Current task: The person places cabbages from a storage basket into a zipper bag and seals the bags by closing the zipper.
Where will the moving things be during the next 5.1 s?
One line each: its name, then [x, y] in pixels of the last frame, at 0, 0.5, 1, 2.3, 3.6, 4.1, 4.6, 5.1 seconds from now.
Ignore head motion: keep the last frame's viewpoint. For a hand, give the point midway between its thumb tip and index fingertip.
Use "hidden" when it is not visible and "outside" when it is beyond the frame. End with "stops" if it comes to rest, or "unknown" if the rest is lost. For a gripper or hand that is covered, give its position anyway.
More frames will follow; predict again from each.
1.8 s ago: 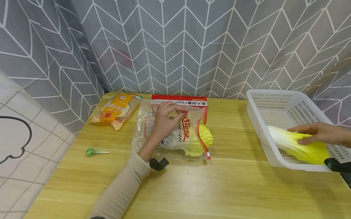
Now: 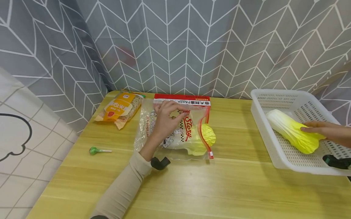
yellow and white napa cabbage: hidden hidden [297, 122] [284, 105] [230, 126] [228, 123] [224, 116] [219, 123]
yellow and white napa cabbage: [190, 139] [190, 139] [190, 139] [190, 139] [186, 140] [183, 141] [183, 136] [177, 141]
clear Toy Story zipper bag with red seal: [174, 130] [174, 130] [174, 130] [174, 129] [171, 129] [169, 128] [170, 126] [163, 128]

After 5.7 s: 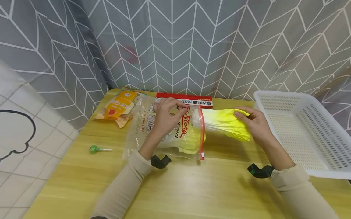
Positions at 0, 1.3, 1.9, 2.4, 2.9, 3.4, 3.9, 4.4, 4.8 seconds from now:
yellow and white napa cabbage: [220, 122] [218, 123] [211, 123] [208, 123] [207, 124] [206, 123] [200, 120] [195, 120] [194, 119]
yellow and white napa cabbage: [181, 141] [179, 140] [176, 140] [174, 138] [173, 139] [169, 140] [169, 135] [167, 133] [166, 134]
clear Toy Story zipper bag with red seal: [166, 128] [165, 126] [163, 126] [160, 128] [159, 128] [158, 125] [162, 121] [160, 120] [158, 121]
right hand: [232, 112] [229, 112] [223, 115] [222, 115] [220, 119] [217, 114] [211, 112] [207, 111] [209, 108]

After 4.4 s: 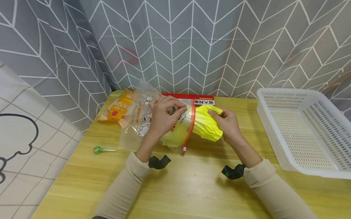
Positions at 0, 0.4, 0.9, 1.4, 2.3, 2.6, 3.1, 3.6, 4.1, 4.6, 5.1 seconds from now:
yellow and white napa cabbage: [195, 120] [195, 119] [195, 116] [196, 115] [188, 118] [187, 117] [185, 119] [185, 119] [183, 116] [185, 115] [186, 118]
left hand: [185, 107] [180, 104] [180, 103] [181, 104] [186, 108] [185, 108] [189, 110] [189, 109] [184, 104] [180, 101] [180, 102]
right hand: [208, 110] [210, 107] [210, 115] [211, 115] [202, 116] [199, 117] [197, 116] [196, 117] [198, 111] [207, 110] [206, 113]

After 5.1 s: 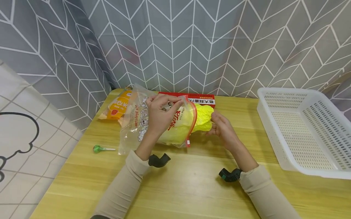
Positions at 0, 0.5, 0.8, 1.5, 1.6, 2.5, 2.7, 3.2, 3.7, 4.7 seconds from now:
yellow and white napa cabbage: [186, 117] [187, 114] [184, 114] [182, 111] stops
yellow and white napa cabbage: [167, 135] [168, 135] [165, 134] [167, 123] [167, 125] [166, 129] stops
clear Toy Story zipper bag with red seal: [159, 119] [161, 120] [158, 120] [159, 110] [160, 112] [155, 116] stops
left hand: [181, 101] [184, 103] [184, 104] [182, 102] [182, 102] [176, 96] stops
right hand: [207, 113] [202, 112] [197, 111] [196, 113] [196, 112] [202, 106] [204, 107] [208, 112] [202, 128] [178, 140]

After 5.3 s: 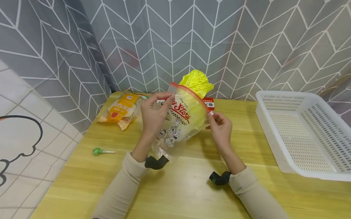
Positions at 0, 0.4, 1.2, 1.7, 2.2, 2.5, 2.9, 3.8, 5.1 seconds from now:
yellow and white napa cabbage: [186, 100] [193, 100] [192, 102] [189, 103] [190, 104] [191, 102] [192, 100] [176, 106] [166, 112]
yellow and white napa cabbage: [190, 122] [210, 118] [212, 119] [212, 119] [213, 118] [215, 116] [218, 115] [204, 119] [193, 123]
clear Toy Story zipper bag with red seal: [175, 121] [196, 125] [197, 125] [197, 127] [198, 128] [200, 125] [203, 121] [189, 112] [182, 118]
left hand: [172, 97] [181, 102] [172, 100] [171, 101] [169, 101] [169, 99] [164, 96] [145, 92] [147, 82]
right hand: [206, 114] [225, 101] [231, 100] [230, 101] [232, 100] [236, 98] [242, 93] [228, 91] [222, 93]

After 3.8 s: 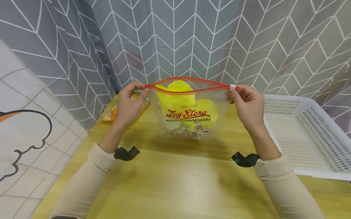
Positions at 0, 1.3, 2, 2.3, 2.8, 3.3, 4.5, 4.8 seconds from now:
yellow and white napa cabbage: [178, 105] [168, 110] [157, 115] [153, 111] [153, 112] [155, 111] [157, 112] [158, 111]
yellow and white napa cabbage: [203, 117] [193, 121] [191, 120] [189, 122] [189, 125] [190, 125] [194, 122] [195, 122]
clear Toy Story zipper bag with red seal: [189, 111] [183, 116] [179, 115] [179, 116] [177, 118] [178, 118] [183, 119] [184, 119]
left hand: [150, 91] [151, 82] [196, 84] [202, 86] [206, 93] [207, 95] [199, 95] [200, 94]
right hand: [226, 92] [220, 93] [216, 92] [212, 94] [207, 97] [208, 97] [217, 94] [218, 94]

